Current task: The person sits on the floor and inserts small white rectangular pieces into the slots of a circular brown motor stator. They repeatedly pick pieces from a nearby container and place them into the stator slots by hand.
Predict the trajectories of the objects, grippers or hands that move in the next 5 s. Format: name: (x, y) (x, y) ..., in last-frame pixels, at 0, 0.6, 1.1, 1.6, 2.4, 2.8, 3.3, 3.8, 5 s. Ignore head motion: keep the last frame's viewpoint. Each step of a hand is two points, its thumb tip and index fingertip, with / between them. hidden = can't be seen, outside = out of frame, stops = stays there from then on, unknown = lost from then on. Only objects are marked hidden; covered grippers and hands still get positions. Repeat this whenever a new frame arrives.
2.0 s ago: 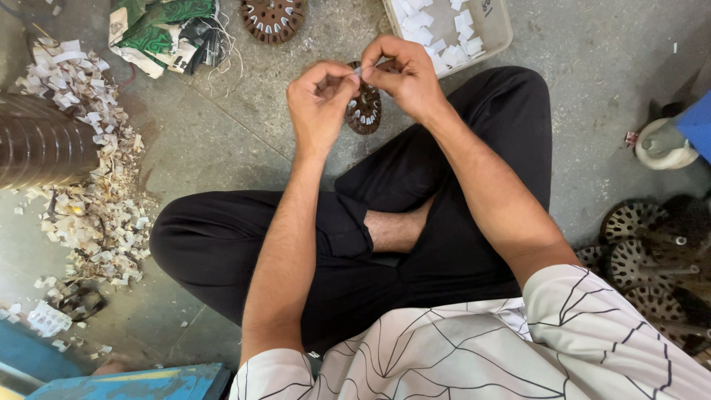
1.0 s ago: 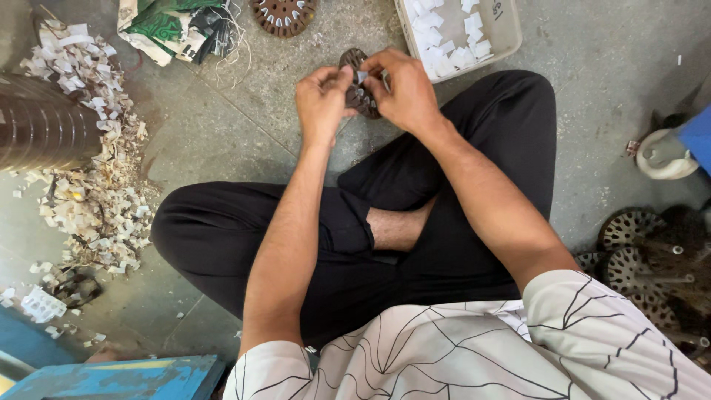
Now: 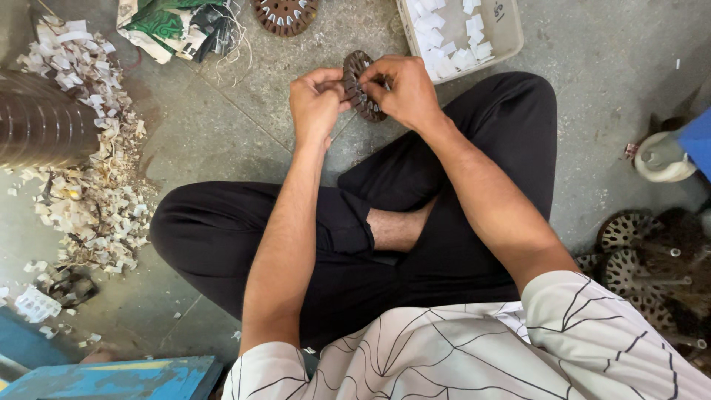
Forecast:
small white rectangular insulation piece: hidden hidden hidden (390, 82) (361, 69) (363, 65) (359, 80) (372, 68) hidden
left hand: (341, 84)/(345, 71) (343, 94)/(343, 71) (380, 93)/(383, 78) (382, 81)/(378, 76) (355, 69)/(358, 63) (361, 68)/(358, 62) (356, 77)/(354, 79) (350, 77)/(346, 63) (343, 90)/(346, 70)
right hand: (367, 86)/(364, 78) (369, 91)/(365, 82) (395, 38)/(362, 38) (401, 29)/(365, 59) (369, 63)/(372, 64) (371, 62)/(375, 59) (368, 74)/(373, 75) (378, 74)/(377, 60) (367, 86)/(370, 80)

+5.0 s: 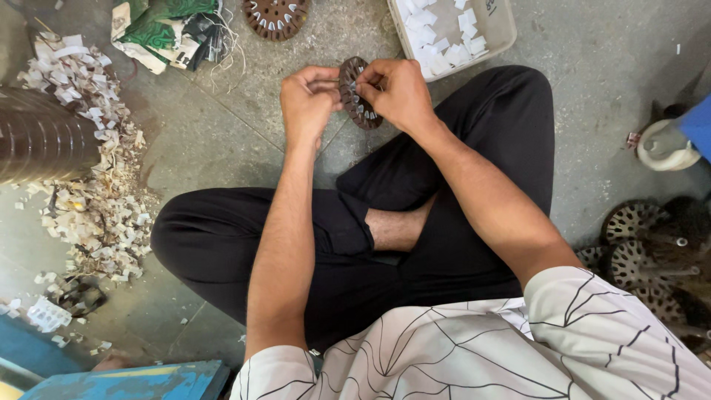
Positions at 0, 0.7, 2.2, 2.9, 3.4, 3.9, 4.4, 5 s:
left hand: (335, 91)/(338, 71) (334, 91)/(335, 66) (346, 65)/(345, 63) (352, 63)/(349, 58) (351, 75)/(349, 76) (349, 73)/(339, 63) (343, 76)/(343, 72) (340, 75)/(341, 71)
right hand: (359, 86)/(362, 81) (353, 76)/(354, 73) (358, 75)/(360, 64) (363, 63)/(365, 60) (364, 76)/(368, 73) (367, 67)/(366, 55) (366, 76)/(363, 64) (360, 86)/(360, 77)

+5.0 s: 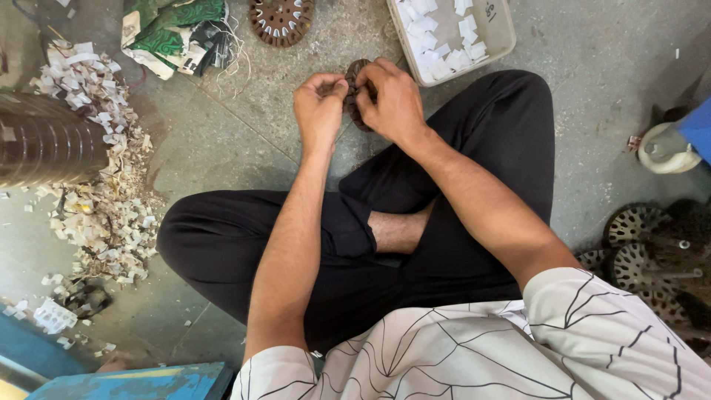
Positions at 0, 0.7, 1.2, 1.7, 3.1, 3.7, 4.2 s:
round brown slotted motor stator: (362, 94) (363, 96) (365, 97) (364, 99) (390, 106) (374, 103) (369, 107)
left hand: (343, 80)/(344, 77) (344, 80)/(344, 75) (342, 100)/(344, 79) (342, 104)/(345, 80) (383, 109)/(387, 95) (362, 110)/(360, 88) (342, 94)/(347, 77)
right hand: (363, 91)/(362, 82) (363, 92)/(364, 87) (365, 93)/(364, 89) (364, 97)/(364, 90) (411, 109)/(408, 97) (381, 97)/(381, 91) (405, 41)/(378, 64)

